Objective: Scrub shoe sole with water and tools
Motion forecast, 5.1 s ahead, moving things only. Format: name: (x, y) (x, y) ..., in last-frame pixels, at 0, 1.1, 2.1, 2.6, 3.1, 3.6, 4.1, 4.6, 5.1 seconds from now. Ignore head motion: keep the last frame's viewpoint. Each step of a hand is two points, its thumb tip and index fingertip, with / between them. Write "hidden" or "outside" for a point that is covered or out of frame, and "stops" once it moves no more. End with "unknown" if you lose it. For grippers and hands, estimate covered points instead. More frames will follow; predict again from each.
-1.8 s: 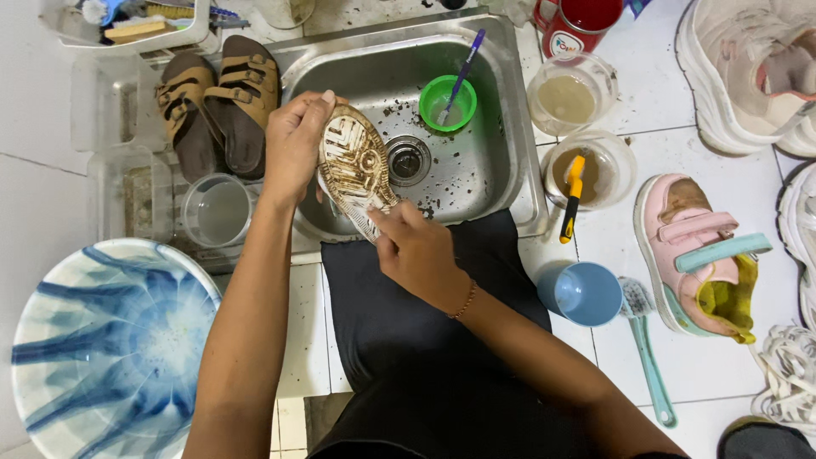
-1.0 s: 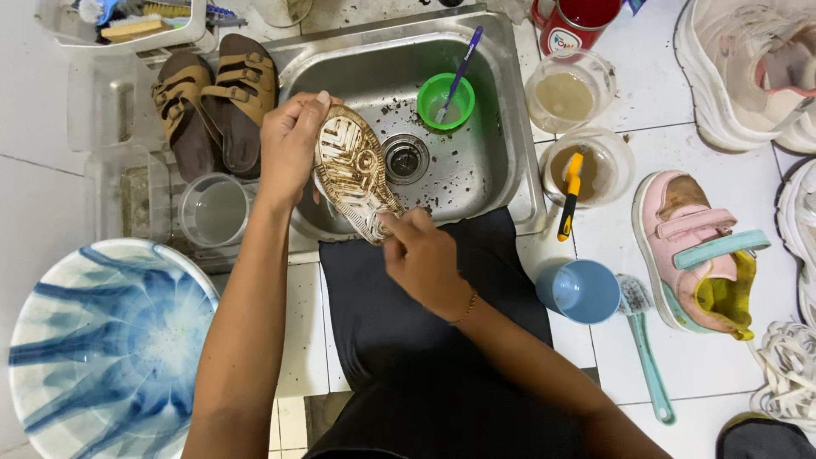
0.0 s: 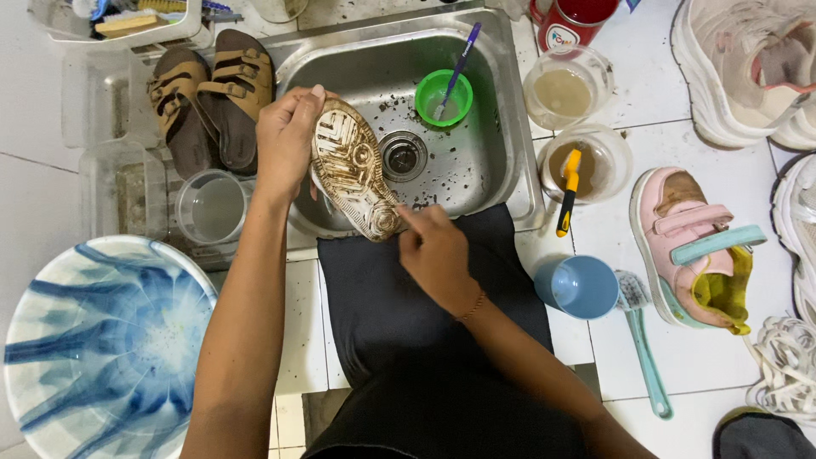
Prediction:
left hand: (319, 89)/(337, 103) (315, 88)/(333, 99) (317, 88)/(334, 100) (318, 89)/(332, 115) (318, 87)/(322, 118) (327, 80)/(334, 113) (334, 75)/(314, 111) stops
right hand: (412, 232)/(398, 206) (402, 225)/(388, 201) (409, 222)/(394, 204) (413, 233)/(397, 212) (415, 225)/(399, 204) (413, 222)/(399, 204) (424, 235)/(411, 215) stops

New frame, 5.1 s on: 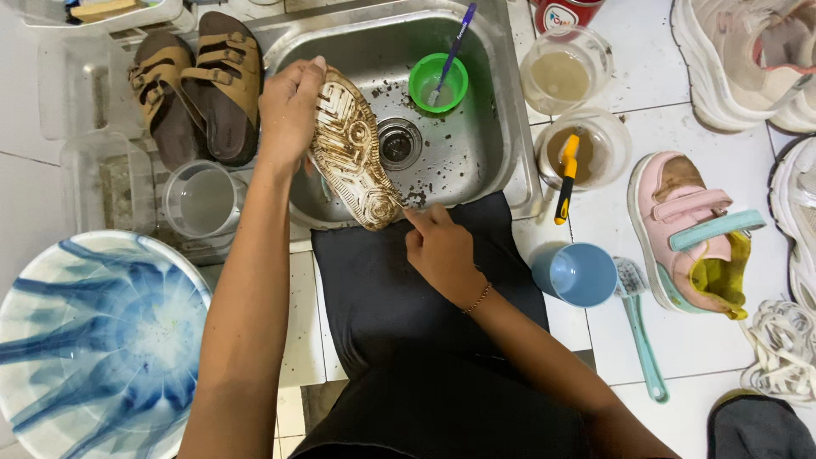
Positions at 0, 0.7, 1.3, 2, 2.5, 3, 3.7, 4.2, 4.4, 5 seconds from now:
thin metal pick: (403, 207) (403, 203) (403, 207) hidden hidden hidden (395, 228) (402, 250) (405, 249) (391, 236)
left hand: (319, 60)/(301, 104) (318, 59)/(314, 101) (319, 60)/(313, 98) (325, 65)/(336, 86) (323, 66)/(332, 82) (309, 66)/(320, 94) (303, 71)/(312, 94) (309, 69)/(315, 103) stops
right hand: (419, 227)/(404, 208) (423, 225)/(408, 208) (419, 230)/(404, 212) (400, 227)/(384, 206) (405, 228)/(395, 205) (398, 237)/(386, 212) (400, 238)/(386, 221) (388, 239)/(379, 219) (395, 229)/(381, 218) (392, 235)/(378, 230)

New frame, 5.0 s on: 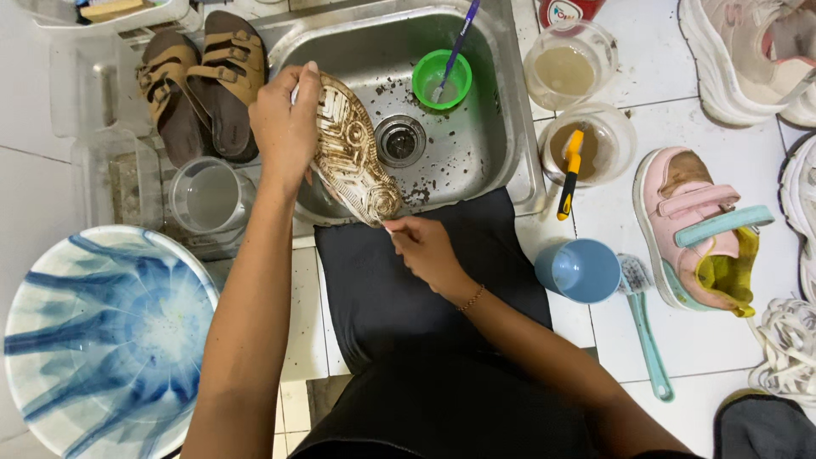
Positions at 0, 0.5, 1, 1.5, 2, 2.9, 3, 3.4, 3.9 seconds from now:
thin metal pick: (393, 233) (404, 224) (407, 225) (403, 220) (416, 220) (441, 220) (435, 216) (409, 203) (445, 221)
left hand: (310, 67)/(321, 95) (311, 64)/(319, 98) (310, 64)/(309, 102) (315, 66)/(323, 90) (317, 66)/(330, 85) (313, 68)/(326, 86) (313, 67)/(327, 91) (318, 66)/(336, 85) (329, 62)/(344, 86)
right hand: (394, 232)/(380, 227) (409, 229)/(398, 220) (413, 231)/(403, 221) (411, 233)/(408, 230) (393, 234)/(384, 243) (423, 221)/(403, 219) (424, 211)/(413, 225) (427, 204)/(423, 220) (429, 218)/(424, 217)

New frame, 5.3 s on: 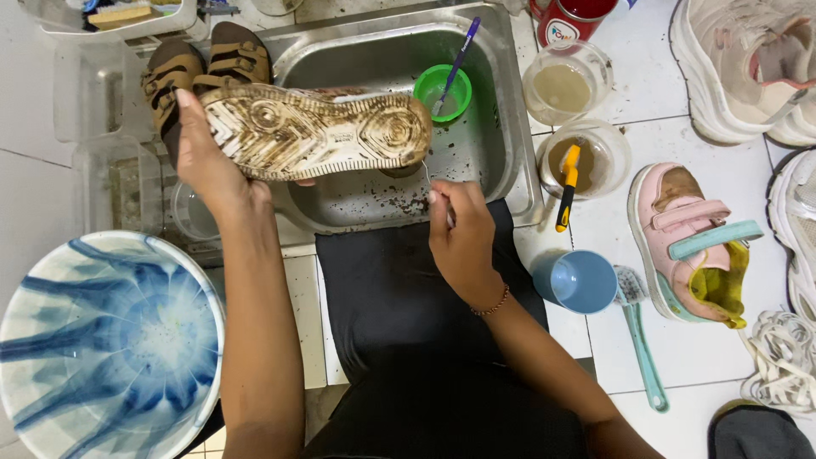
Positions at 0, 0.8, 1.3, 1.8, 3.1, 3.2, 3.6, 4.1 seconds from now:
sneaker with muddy white sole: (311, 131) (306, 139) (307, 146) (306, 147) (344, 150) (342, 158) (353, 130) (343, 179)
thin metal pick: (444, 208) (439, 209) (438, 211) (443, 210) (446, 272) stops
blue plastic cup: hidden hidden hidden hidden (419, 148) (404, 106) (512, 98) (638, 241)
left hand: (183, 93)/(212, 106) (163, 113)/(188, 112) (174, 126)/(200, 125) (178, 133)/(201, 136) (327, 124)/(289, 101) (328, 122)/(303, 92) (331, 85)/(324, 70) (318, 129)/(315, 119)
right hand: (437, 192)/(432, 188) (425, 188)/(418, 181) (423, 190)/(417, 183) (429, 193)/(424, 183) (402, 200)/(367, 117) (375, 122)/(322, 78) (472, 154)/(450, 57) (607, 274)/(668, 211)

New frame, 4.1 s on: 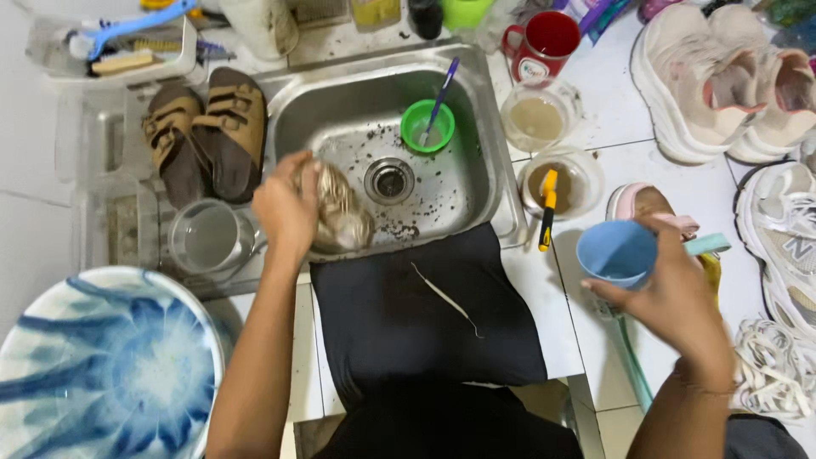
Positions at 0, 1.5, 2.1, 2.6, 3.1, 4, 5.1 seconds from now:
sneaker with muddy white sole: (337, 207) (362, 217) (295, 221) (180, 182) (192, 179) (185, 151) (343, 222)
blue plastic cup: (617, 255) (127, 347) (35, 371) (302, 344) (288, 296) (294, 249) (581, 285)
left hand: (313, 161)/(309, 153) (321, 257)/(319, 249) (261, 272)/(265, 264) (122, 236)/(127, 228) (129, 231)/(133, 231) (110, 199)/(115, 195) (309, 266)/(292, 255)
right hand: (589, 287)/(640, 226) (139, 368)/(81, 401) (97, 414)/outside (319, 382)/(319, 286) (251, 287)/(289, 259) (304, 222)/(317, 231) (551, 304)/(626, 277)

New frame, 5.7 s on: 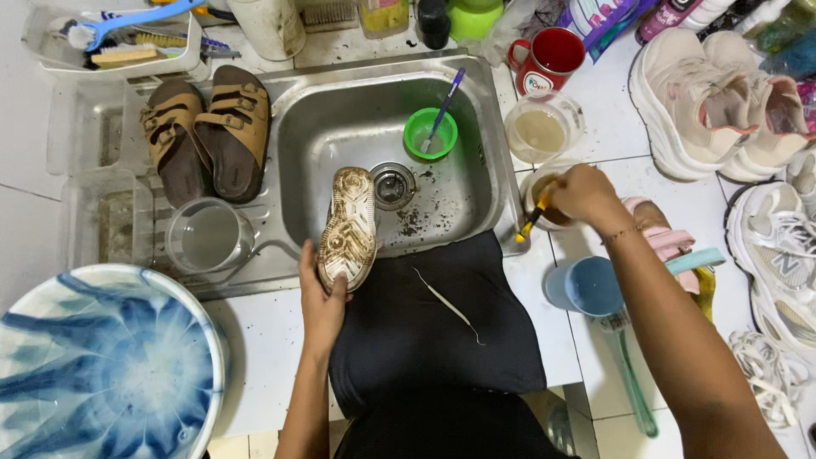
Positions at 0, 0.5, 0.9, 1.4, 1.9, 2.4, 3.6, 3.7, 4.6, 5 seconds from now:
yellow and black brush: (538, 210) (589, 169) (417, 190) (384, 191) (380, 200) (374, 213) (386, 222) (371, 223) (397, 218) (381, 220)
left hand: (339, 273)/(306, 241) (353, 274)/(317, 250) (375, 264)/(315, 240) (381, 262)/(322, 246) (382, 261)/(322, 247) (372, 259)/(310, 239) (378, 253)/(328, 246) stops
right hand: (550, 195)/(556, 195) (600, 190)/(599, 171) (374, 198)/(389, 191) (362, 218)/(378, 217) (362, 227)/(373, 224) (339, 229)/(359, 228) (344, 247)/(370, 247) (341, 248)/(364, 246) (376, 253)/(385, 251) (349, 282)/(370, 255)

